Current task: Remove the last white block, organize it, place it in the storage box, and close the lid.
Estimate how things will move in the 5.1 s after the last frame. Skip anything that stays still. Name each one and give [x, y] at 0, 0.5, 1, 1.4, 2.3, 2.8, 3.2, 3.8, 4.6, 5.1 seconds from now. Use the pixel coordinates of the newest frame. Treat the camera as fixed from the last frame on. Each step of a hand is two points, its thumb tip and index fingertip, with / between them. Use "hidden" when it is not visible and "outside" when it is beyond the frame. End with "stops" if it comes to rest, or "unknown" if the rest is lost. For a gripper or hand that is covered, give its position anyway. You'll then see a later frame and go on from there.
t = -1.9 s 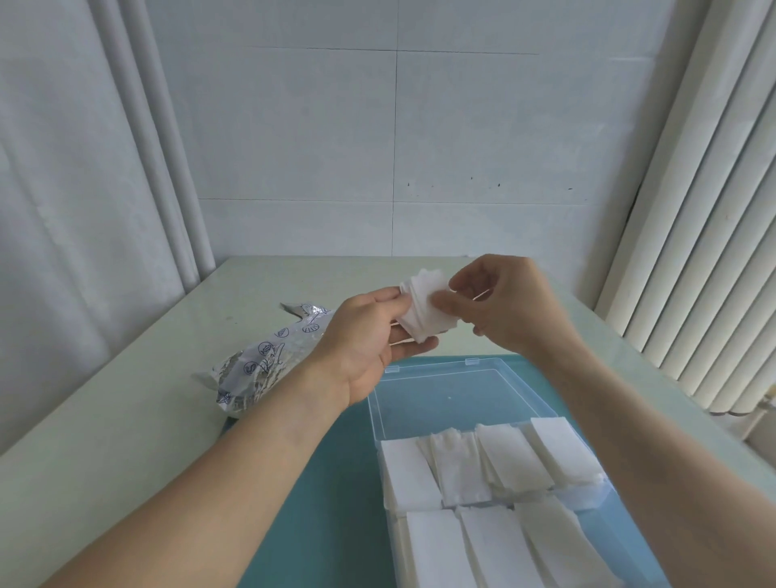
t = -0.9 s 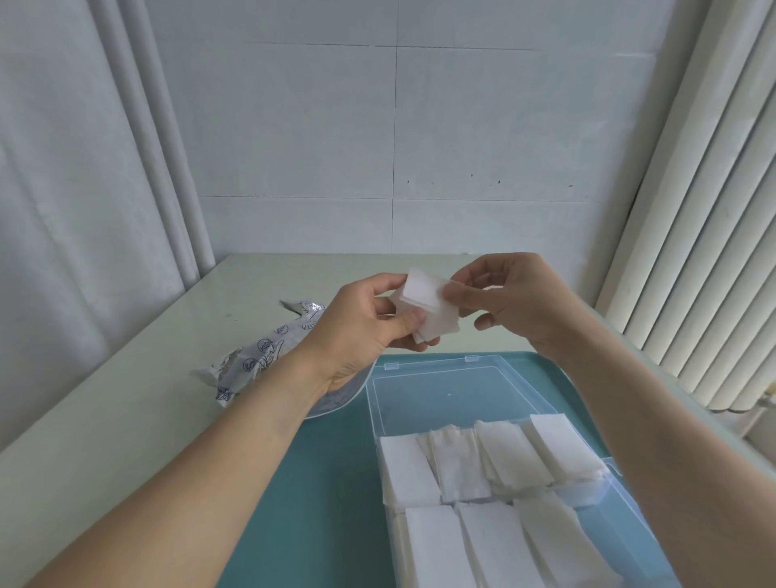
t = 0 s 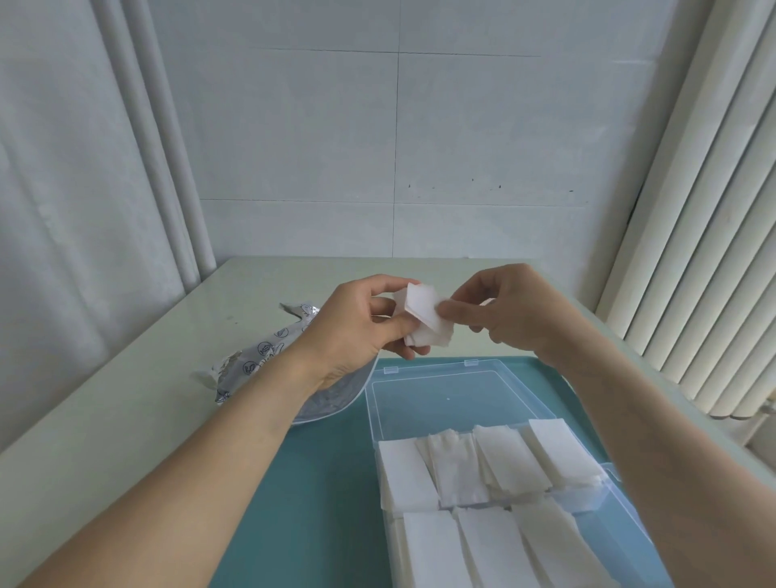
stack of white cotton pads: [424, 315] [418, 314] [421, 314] [426, 303] [423, 300] [421, 309] [432, 310] [432, 321] [432, 295] [416, 304]
left hand: [417, 318]/[419, 289] [418, 316]/[419, 289] [410, 320]/[417, 287] [403, 315]/[400, 277] [407, 305]/[424, 302] [408, 315]/[421, 311] [400, 315]/[415, 319] [419, 342]/[435, 313] [413, 304]/[413, 303] [428, 280]/[456, 298]
right hand: [437, 303]/[453, 311] [439, 310]/[443, 292] [435, 317]/[420, 308] [451, 279]/[446, 276] [427, 299]/[426, 276] [426, 298]/[439, 291] [463, 295]/[450, 269] [434, 320]/[429, 295] [450, 280]/[451, 276] [419, 284]/[433, 297]

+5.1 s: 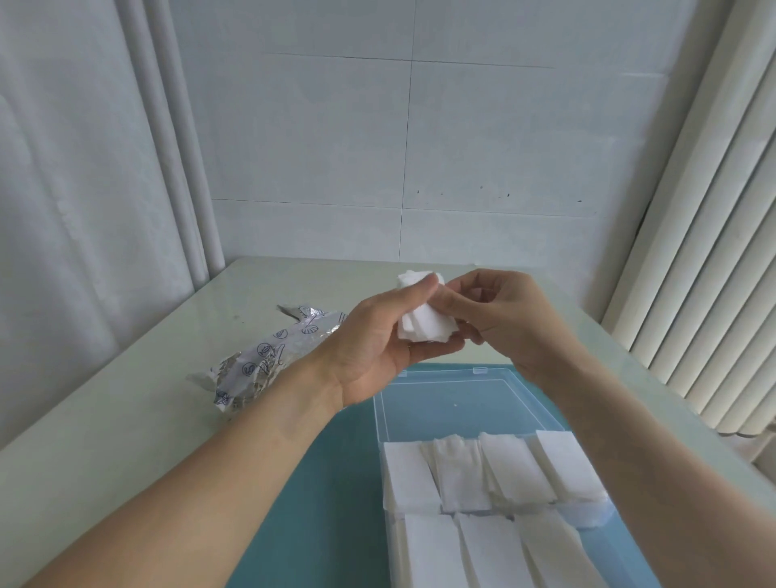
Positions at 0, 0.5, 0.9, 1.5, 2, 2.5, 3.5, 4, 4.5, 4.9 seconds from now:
stack of white cotton pads: [424, 309] [421, 333] [436, 339] [609, 455] [579, 580] outside outside outside outside outside
white cotton pad: [434, 552] [434, 552] [434, 552] [434, 552] [434, 552] [434, 552] [434, 552] [427, 569] [434, 536] [621, 540]
left hand: [438, 286]/[465, 304] [463, 330]/[464, 320] [482, 348]/[491, 344] [506, 478]/[500, 433] [490, 566]/[471, 543] [549, 561]/[558, 571] [413, 515]/[388, 525] [426, 553]/[370, 583] [420, 488]/[380, 548] [472, 541]/[427, 539]
right hand: [428, 289]/[441, 303] [402, 374]/[396, 293] [416, 377]/[429, 337] [585, 399]/[563, 389] [551, 517]/[562, 478] [616, 520]/[628, 510] [620, 572]/[593, 574] [451, 576]/outside [454, 553]/[470, 555] [668, 575]/[669, 565]

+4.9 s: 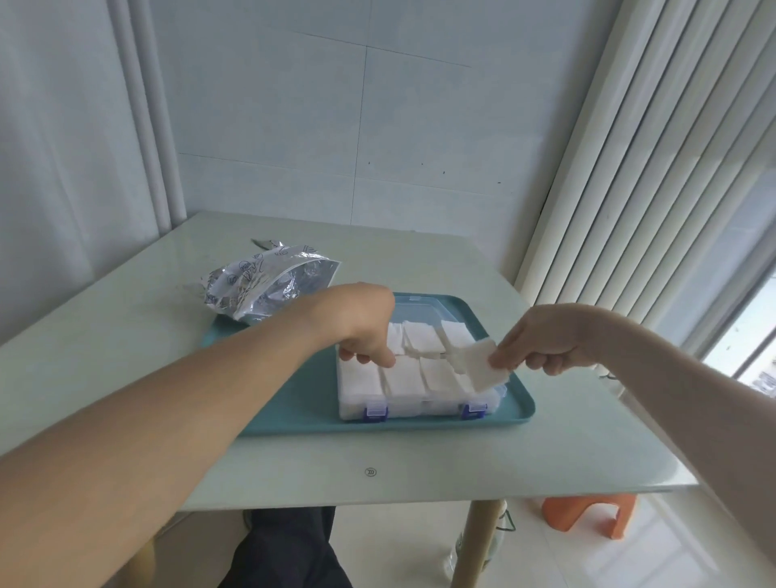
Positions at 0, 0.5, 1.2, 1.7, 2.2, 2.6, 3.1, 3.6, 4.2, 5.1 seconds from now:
white cotton pad: [479, 364] [482, 386] [478, 382] [478, 382] hidden hidden hidden hidden hidden hidden
white cotton pad: [457, 333] [457, 333] [458, 330] [469, 310] [475, 375] stops
white cotton pad: [423, 337] [423, 337] [423, 337] [423, 337] [423, 337] [423, 337] [422, 334] [421, 330] [424, 325] [442, 376]
left hand: [392, 358]/[365, 359] [395, 328]/[367, 337] [391, 342]/[365, 314] [384, 353]/[356, 333] [364, 354]/[343, 328] [383, 341]/[363, 316] [364, 335]/[394, 329] [369, 335]/[395, 333] [386, 341]/[395, 336] [311, 259]/[293, 238]
right hand: [499, 374]/[503, 375] [483, 377]/[491, 354] [457, 352]/[438, 315] [474, 305]/[464, 287] [464, 381]/[468, 361] [446, 330]/[447, 324] [419, 338]/[402, 339] [414, 342]/[442, 331] [427, 313]/[439, 326] [436, 310]/[446, 318]

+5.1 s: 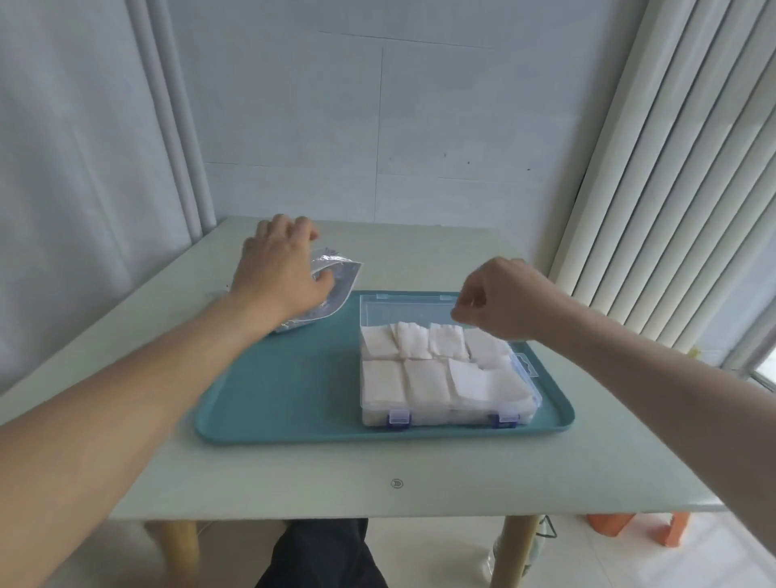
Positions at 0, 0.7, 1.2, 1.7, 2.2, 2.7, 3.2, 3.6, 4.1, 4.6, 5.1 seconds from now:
clear plastic storage box with purple latches: [444, 372] [444, 372] [444, 372] [444, 372] [444, 372] [444, 372] [444, 372] [438, 378] [416, 358] stops
silver foil pouch: [309, 289] [270, 265] [299, 234] [327, 212] [363, 245] [374, 267] [385, 260] stops
left hand: [328, 263]/[310, 242] [211, 248]/[220, 250] [248, 172]/[260, 197] [286, 197]/[286, 221] [321, 234]/[301, 226] [367, 276]/[358, 259] [370, 281]/[352, 310] [377, 327]/[373, 341] [362, 314]/[347, 295] [354, 328]/[351, 322] [365, 401]/[355, 366]
right hand: [458, 312]/[470, 320] [341, 262]/[331, 257] [360, 209]/[360, 223] [380, 196]/[382, 215] [403, 255]/[413, 264] [395, 282]/[400, 268] [477, 270]/[490, 283] [496, 333]/[491, 331] [476, 331]/[469, 303] [476, 343]/[465, 324] [467, 410]/[444, 361]

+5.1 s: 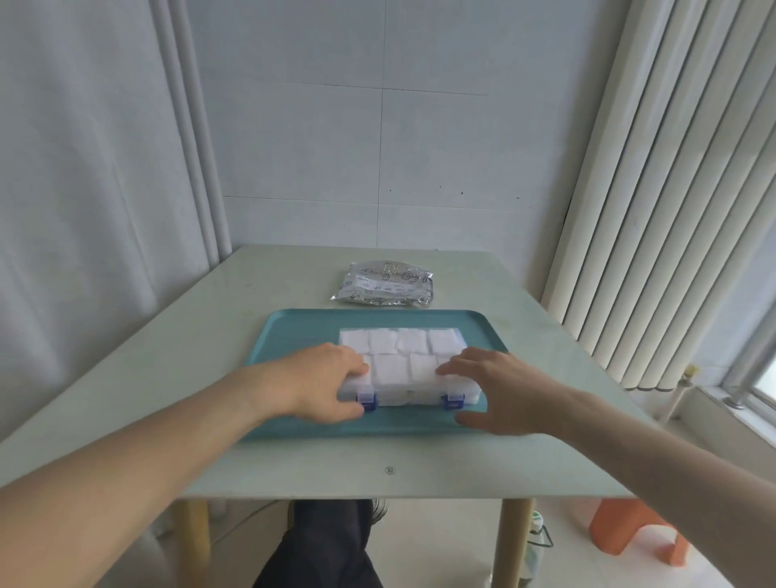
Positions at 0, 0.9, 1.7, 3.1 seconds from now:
clear plastic storage box with purple latches: [406, 366] [418, 356] [415, 354] [399, 305]
left hand: [364, 403]/[356, 375] [377, 384]/[380, 348] [374, 379]/[390, 350] [345, 309]/[345, 291]
right hand: [452, 412]/[433, 369] [443, 376]/[439, 344] [453, 391]/[448, 354] [434, 327]/[428, 287]

